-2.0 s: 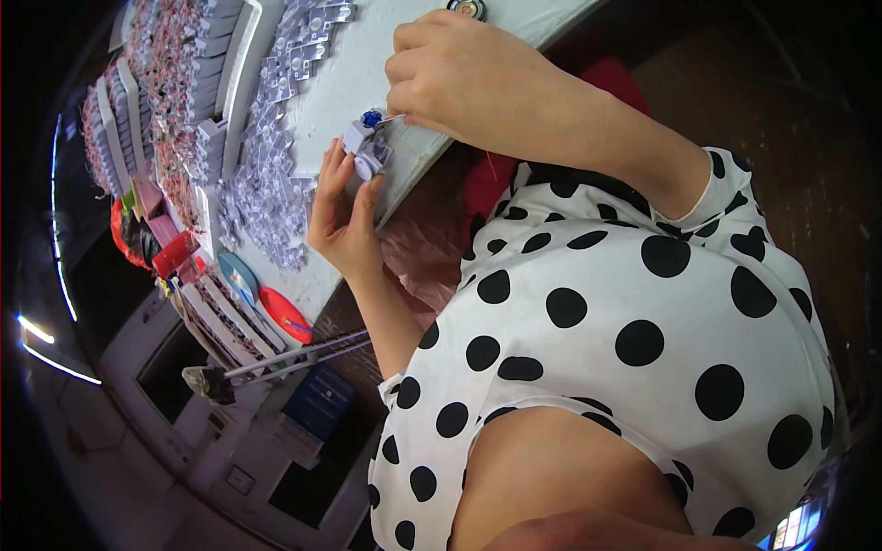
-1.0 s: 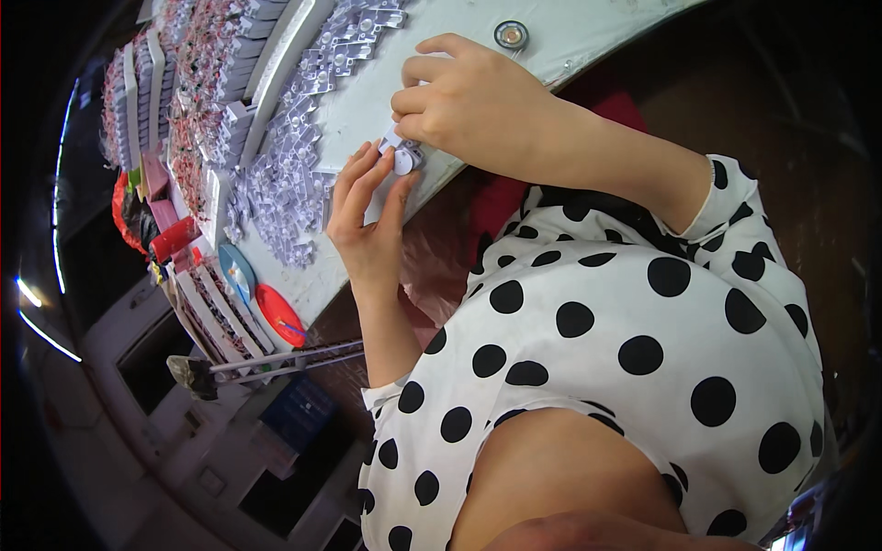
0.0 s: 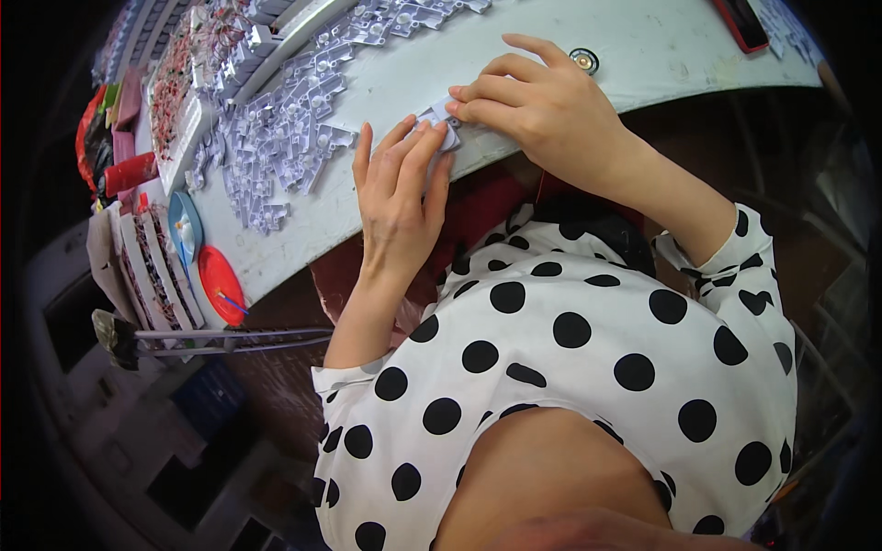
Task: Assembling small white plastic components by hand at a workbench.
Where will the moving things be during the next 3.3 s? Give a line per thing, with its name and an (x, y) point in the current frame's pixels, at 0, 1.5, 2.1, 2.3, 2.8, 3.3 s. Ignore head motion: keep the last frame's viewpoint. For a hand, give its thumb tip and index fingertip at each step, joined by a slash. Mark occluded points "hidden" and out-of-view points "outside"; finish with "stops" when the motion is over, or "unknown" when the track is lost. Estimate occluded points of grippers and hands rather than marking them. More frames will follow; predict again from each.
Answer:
white plastic housing with wires: (440, 123) (458, 121) (471, 117) (471, 116) (476, 118) (447, 91)
left hand: (442, 156)/(447, 129) (466, 152)/(452, 137) (482, 155)/(464, 138) (480, 153)/(464, 134) (481, 150)/(466, 129) (440, 118)/(423, 91)
right hand: (488, 114)/(466, 103) (514, 118)/(475, 102) (524, 120)/(483, 105) (522, 112)/(482, 100) (519, 110)/(488, 99) (468, 93)/(450, 70)

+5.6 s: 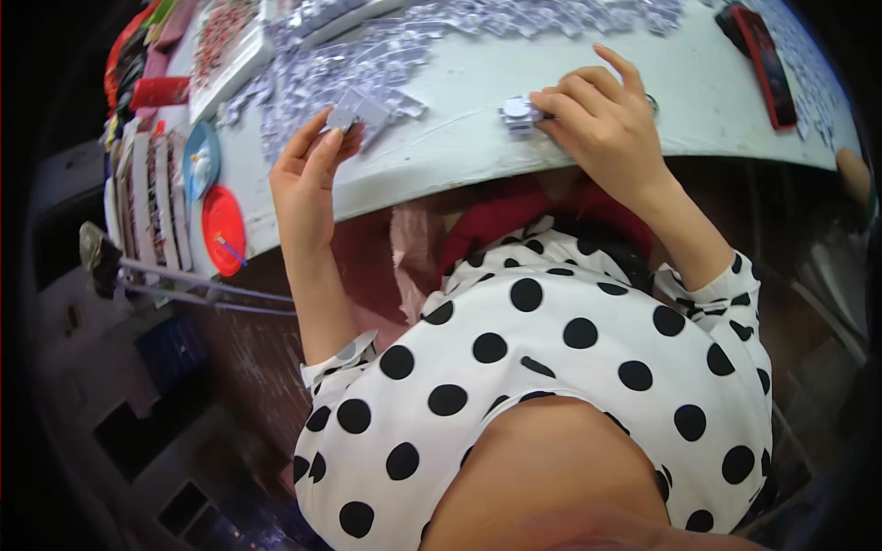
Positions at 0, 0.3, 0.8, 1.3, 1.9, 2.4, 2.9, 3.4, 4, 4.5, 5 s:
white plastic housing with wires: (521, 113) (536, 120) (536, 122) (544, 140) (535, 129) (526, 120) (525, 114) (530, 114) (539, 70) (515, 26) (522, 22)
white L-shaped plastic cover: (358, 112) (463, 119) (477, 110) stops
left hand: (324, 135)/(326, 111) (437, 132)/(435, 106) (540, 156)/(539, 123) (542, 168)/(544, 139) (533, 161)/(526, 138) (517, 141)/(507, 121) (507, 123)/(502, 105) (520, 132)/(519, 98) (502, 76)/(492, 41) (512, 30)/outside (488, 9)/outside
right hand: (549, 119)/(541, 100) (567, 120)/(556, 110) (568, 123)/(556, 108) (568, 142)/(556, 127) (566, 133)/(553, 123) (554, 126)/(542, 106) (555, 119)/(540, 94) (552, 115)/(548, 97) (575, 77)/(571, 52) (571, 94)/(605, 4) (539, 48)/outside

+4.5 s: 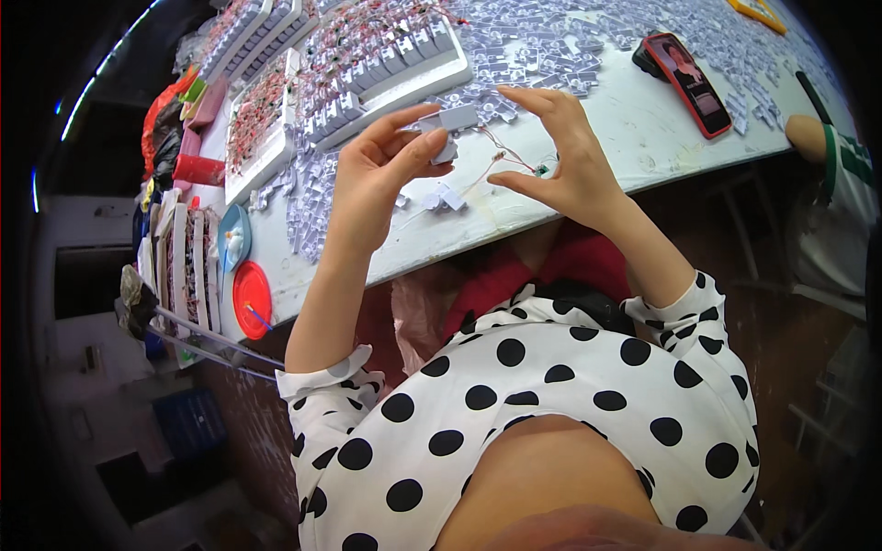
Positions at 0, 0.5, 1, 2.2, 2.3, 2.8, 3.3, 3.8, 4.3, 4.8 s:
white plastic housing with wires: (448, 129) (452, 125) (353, 65) (305, 52) (305, 54) (308, 69) (294, 78) (288, 53) (292, 56) (293, 68)
left hand: (440, 134)/(434, 107) (422, 123)/(419, 95) (349, 76)/(336, 26) (297, 41)/(282, 23) (296, 44)/(280, 26) (298, 66)/(281, 50) (296, 74)/(279, 64) (295, 54)/(274, 42) (298, 61)/(277, 43) (297, 70)/(279, 50)
right hand: (498, 171)/(503, 93) (468, 142)/(452, 105) (480, 65)/(456, 41) (375, 87)/(379, 79) (368, 89)/(374, 82) (371, 94)/(378, 88) (369, 102)/(374, 91) (380, 92)/(379, 84) stops

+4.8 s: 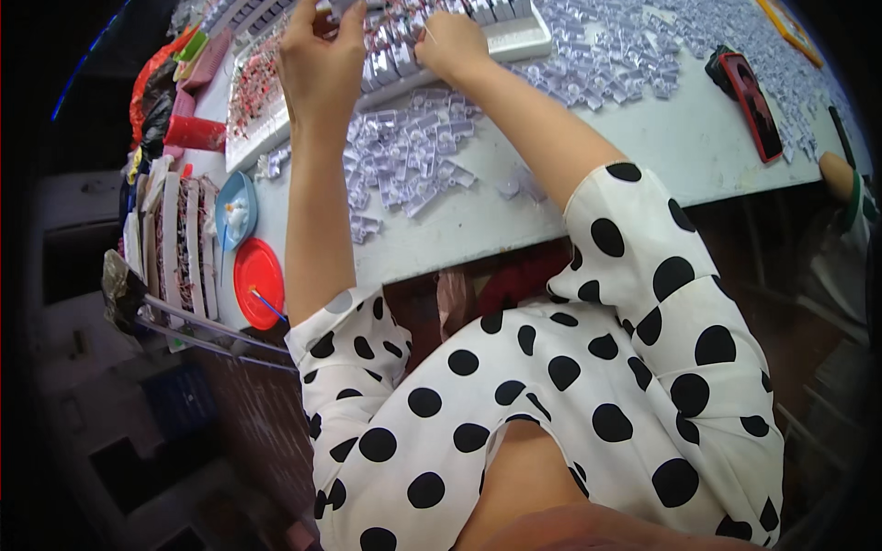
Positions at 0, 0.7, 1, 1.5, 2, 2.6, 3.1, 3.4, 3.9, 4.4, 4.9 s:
white plastic housing with wires: (345, 7) (334, 26) (325, 22) (389, 22) (391, 37) (406, 31) (337, 98) (393, 46) (391, 34) (392, 43) (397, 52)
left hand: (351, 9)/outside (339, 32)/(313, 15) (328, 31)/(303, 13) (383, 33)/(358, 8) (419, 40)/(398, 27) (422, 40)/(402, 17) (436, 47)/(417, 37) (408, 46)/(386, 40) (401, 36)/(381, 25) (401, 45)/(379, 35) (424, 52)/(400, 46)
right hand: (423, 47)/(425, 44) (422, 46)/(424, 42) (420, 50)/(421, 42) (429, 33)/(426, 30) (414, 28)/(408, 22) (396, 20)/(400, 26) (386, 44)/(392, 43) (372, 37)/(395, 37) (425, 67)/(433, 59) (393, 32)/(388, 27) (392, 26)/(389, 23)

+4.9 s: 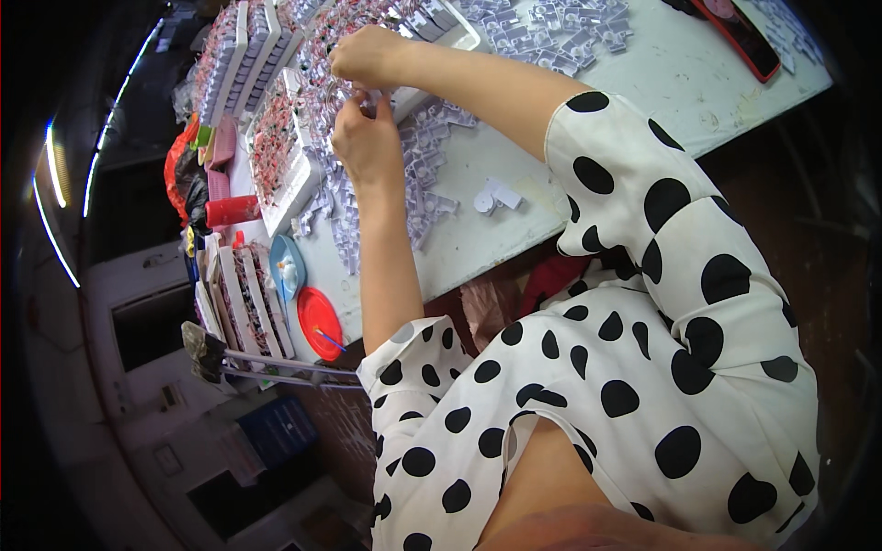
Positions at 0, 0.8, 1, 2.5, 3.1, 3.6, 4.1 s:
white plastic housing with wires: (368, 99) (385, 91) (386, 89) hidden hidden hidden hidden
left hand: (387, 94)/(366, 95) (399, 90)/(374, 92) (392, 91)/(373, 91) (434, 244)/(424, 229) stops
right hand: (356, 76)/(353, 74) (354, 38)/(351, 36) (356, 42)/(353, 35) (774, 71)/(782, 57) (776, 76)/(777, 60) (779, 76)/(785, 61) (782, 79)/(786, 61)

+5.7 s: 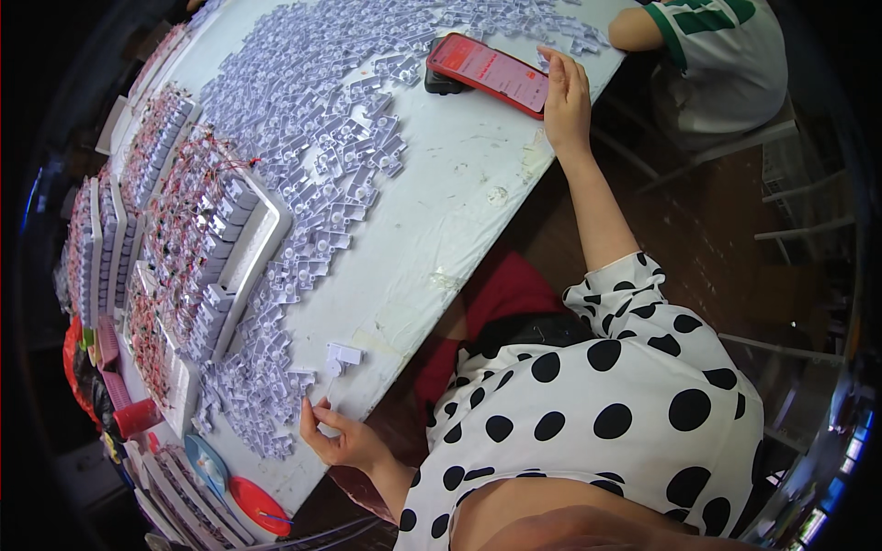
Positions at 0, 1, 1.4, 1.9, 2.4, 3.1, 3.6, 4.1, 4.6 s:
left hand: (314, 411)/(301, 401) (314, 410)/(301, 400) (315, 408)/(303, 400) (318, 408)/(306, 400) (321, 405)/(309, 396) (325, 405)/(313, 396) (328, 399)/(316, 393) unknown

